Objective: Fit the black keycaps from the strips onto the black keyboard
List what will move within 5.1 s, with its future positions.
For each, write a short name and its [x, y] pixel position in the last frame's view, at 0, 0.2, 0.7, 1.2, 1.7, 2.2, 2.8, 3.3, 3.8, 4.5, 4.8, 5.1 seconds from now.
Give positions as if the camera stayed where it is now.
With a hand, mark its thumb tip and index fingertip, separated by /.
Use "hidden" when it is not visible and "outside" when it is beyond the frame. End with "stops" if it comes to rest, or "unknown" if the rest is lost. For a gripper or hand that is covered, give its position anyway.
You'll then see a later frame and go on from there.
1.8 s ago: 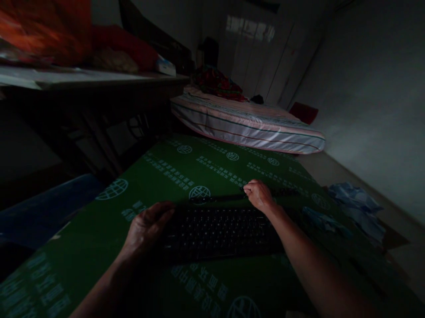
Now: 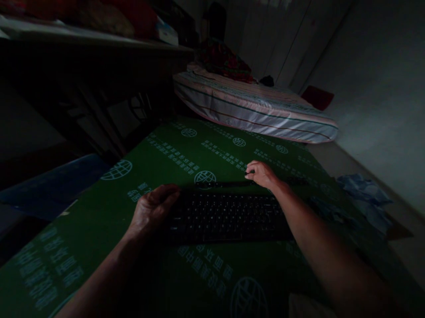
black keycap: [248, 174] [247, 194] [246, 224] [246, 226] [245, 227] hidden hidden hidden hidden hidden hidden hidden
right hand: [246, 177]/[245, 176] [247, 198]/[245, 197] [247, 227]/[244, 227] [247, 229]/[244, 229] [248, 230]/[242, 229] [242, 241]/[239, 227] [240, 240]/[240, 226] [242, 238]/[244, 226] [248, 234]/[247, 223] [273, 216]/[267, 211] stops

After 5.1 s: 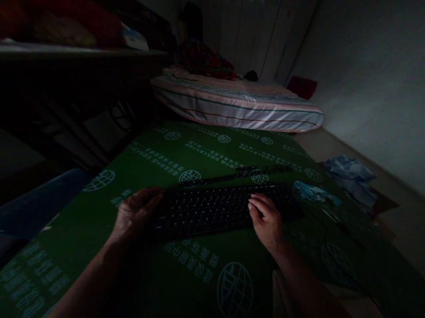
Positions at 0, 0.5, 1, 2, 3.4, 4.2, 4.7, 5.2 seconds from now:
black keycap: hidden hidden hidden [239, 166] [236, 217] [236, 219] [235, 221] hidden
right hand: [252, 205]/[247, 202] [250, 203]/[244, 200] [239, 174]/[236, 173] [239, 167]/[236, 166] [236, 217]/[232, 218] [236, 219]/[232, 221] [236, 225]/[231, 218] [234, 231]/[231, 218]

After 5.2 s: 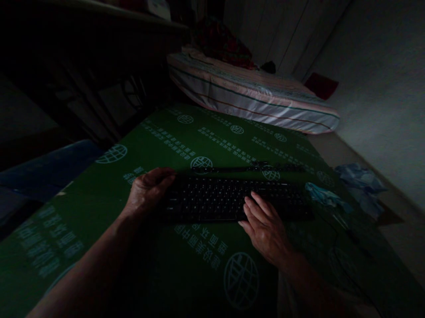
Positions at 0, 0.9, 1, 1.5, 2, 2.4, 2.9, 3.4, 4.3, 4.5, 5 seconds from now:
right hand: [243, 221]/[240, 208] [243, 219]/[244, 209] [245, 218]/[246, 206] [272, 200]/[268, 194] [273, 200]/[268, 195] [272, 200]/[267, 195] [271, 195]/[265, 191] [257, 164]/[254, 167] [252, 164]/[250, 163] stops

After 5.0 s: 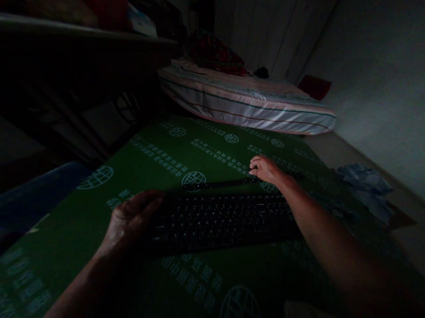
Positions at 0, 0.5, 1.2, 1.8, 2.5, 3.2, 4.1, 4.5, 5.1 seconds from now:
black keycap: [252, 170] [255, 221] [252, 227] [252, 229] hidden hidden hidden hidden hidden
right hand: [250, 173]/[249, 173] [256, 224]/[252, 225] [253, 230]/[252, 231] [253, 231]/[252, 235] [248, 245]/[245, 229] [250, 244]/[250, 231] [283, 219]/[277, 214] [282, 218]/[276, 214] [281, 217]/[275, 213]

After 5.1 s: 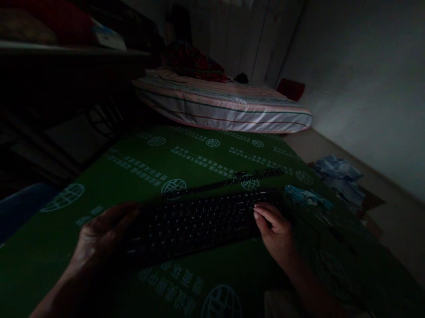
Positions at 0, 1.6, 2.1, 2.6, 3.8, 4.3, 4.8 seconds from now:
black keycap: hidden hidden hidden [238, 164] [254, 271] [254, 268] [254, 265]
right hand: [258, 214]/[252, 211] [241, 174]/[238, 175] [238, 171]/[239, 169] [240, 168]/[240, 170] [259, 271]/[257, 282] [269, 275]/[255, 267] [260, 264]/[256, 270]

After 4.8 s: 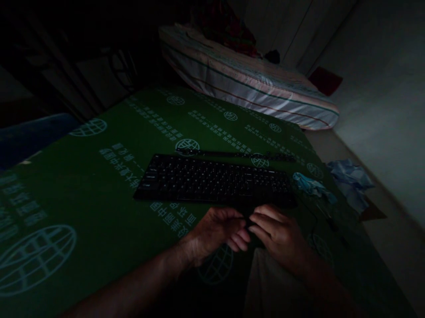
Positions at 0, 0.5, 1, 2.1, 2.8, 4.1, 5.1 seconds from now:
black keycap: [248, 223] [254, 201] [250, 195] [254, 190] [256, 188] [254, 192] [253, 191]
left hand: [249, 221]/[248, 228] [247, 221]/[246, 215] [250, 230]/[251, 227] [251, 236]/[255, 229] stops
right hand: [254, 224]/[248, 228] [257, 205]/[251, 203] [253, 196]/[250, 199] [255, 193]/[252, 191] [256, 192]/[254, 187] [255, 194]/[251, 192] [254, 193]/[253, 193]

